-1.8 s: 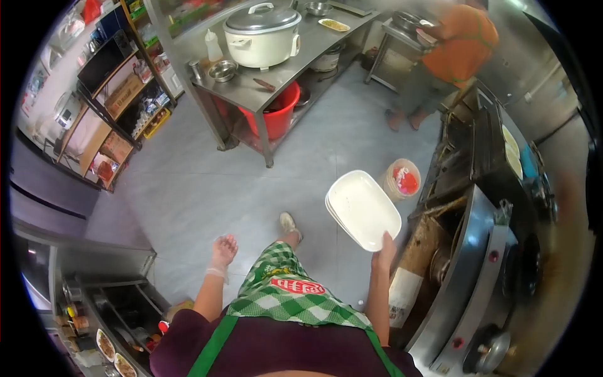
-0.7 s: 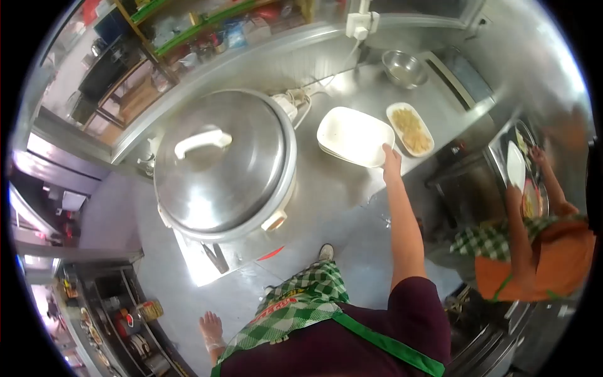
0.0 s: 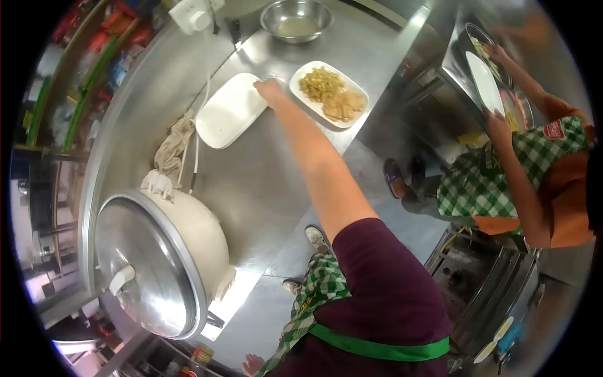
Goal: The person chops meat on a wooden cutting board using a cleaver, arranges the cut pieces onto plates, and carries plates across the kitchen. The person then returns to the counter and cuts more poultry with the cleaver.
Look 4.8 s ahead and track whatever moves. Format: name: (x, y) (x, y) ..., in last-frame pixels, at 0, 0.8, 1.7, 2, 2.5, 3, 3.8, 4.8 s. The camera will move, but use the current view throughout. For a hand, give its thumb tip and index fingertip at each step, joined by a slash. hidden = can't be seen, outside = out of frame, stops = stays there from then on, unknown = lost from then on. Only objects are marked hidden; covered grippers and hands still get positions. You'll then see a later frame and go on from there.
white plate of bean sprouts and tan slices: (329, 94) (327, 98) (362, 176) (377, 199) (390, 230) (390, 245) (383, 252) (369, 141)
left hand: (240, 358)/(244, 349) (240, 351)/(246, 342) (253, 341)/(261, 333) (254, 320)/(259, 311) (273, 268)/(290, 253) (303, 266)/(329, 245) (303, 286)/(315, 263) (268, 289)/(277, 279)
right hand: (253, 85)/(263, 87) (360, 114)/(358, 115) (410, 203)/(409, 198) (430, 227)/(427, 220) (441, 254)/(442, 250) (441, 257)/(441, 251) (441, 256)/(440, 251) (402, 169)/(400, 164)

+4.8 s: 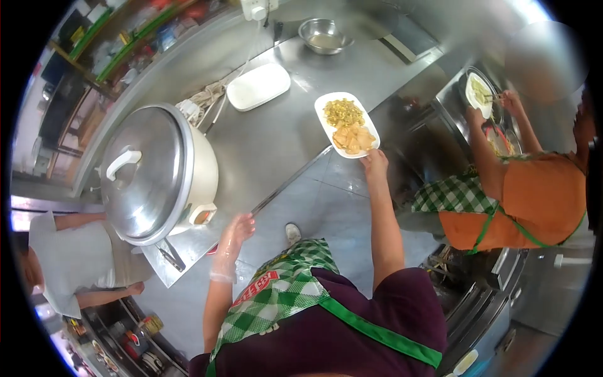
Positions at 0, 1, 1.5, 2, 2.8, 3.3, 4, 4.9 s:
white plate of bean sprouts and tan slices: (347, 124) (188, 334) outside outside outside outside stops

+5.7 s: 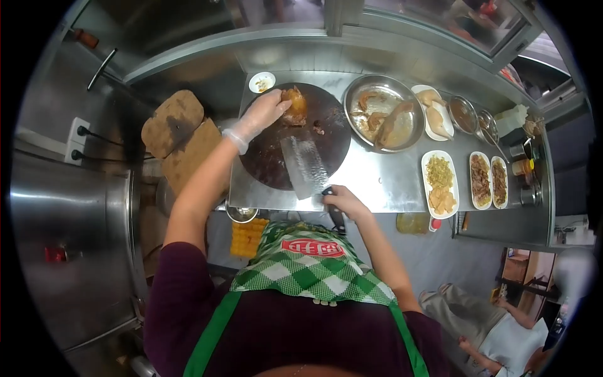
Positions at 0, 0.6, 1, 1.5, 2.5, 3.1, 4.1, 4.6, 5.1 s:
cleaver with black handle: (307, 172) (302, 131) (292, 145) (291, 134) (291, 111) (293, 117) (331, 141) (373, 147) (363, 145)
chunk of roast poultry: (293, 106) (279, 131) (286, 128) (290, 123) (303, 112) (303, 112) (303, 112) (322, 107) (289, 153)
roast poultry leg: hidden hidden hidden hidden (287, 126) (284, 136) (284, 103) (282, 111) (282, 111)
left hand: (289, 102)/(281, 101) (279, 132)/(275, 128) (281, 143)/(277, 135) (286, 136)/(283, 132) (284, 132)/(281, 129) (278, 144)/(276, 142) (266, 115)/(266, 104) (333, 107)/(332, 109) (283, 147)/(277, 145)
right hand: (324, 200)/(323, 198) (310, 178)/(316, 174) (315, 186)/(320, 182) (310, 169)/(315, 165) (303, 143)/(310, 143) (308, 143)/(311, 141) (341, 176)/(346, 181) (376, 184)/(377, 186) (380, 177)/(382, 179)

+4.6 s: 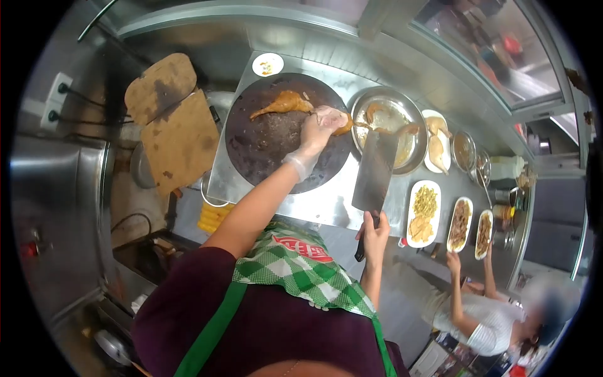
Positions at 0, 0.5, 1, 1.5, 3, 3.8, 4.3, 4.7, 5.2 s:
cleaver with black handle: (375, 175) (364, 169) (285, 154) (273, 147) (289, 149) (290, 138) (294, 154) (296, 156) (306, 142)
chunk of roast poultry: (334, 121) (283, 159) (271, 163) (270, 159) (274, 158) (275, 157) (285, 156) (282, 161) (282, 156)
left hand: (344, 119)/(341, 120) (279, 149)/(271, 143) (277, 171)/(272, 164) (277, 170)/(273, 164) (242, 151)/(229, 144) (266, 161)/(253, 149) (276, 153)/(264, 143) (271, 152)/(263, 145) (289, 163)/(263, 152)
right hand: (367, 212)/(368, 213) (373, 206)/(374, 207) (306, 185)/(312, 180) (293, 177)/(301, 173) (315, 189)/(323, 187) (310, 181)/(319, 182) (314, 181)/(319, 180) (317, 186)/(325, 184) (328, 183)/(330, 181)

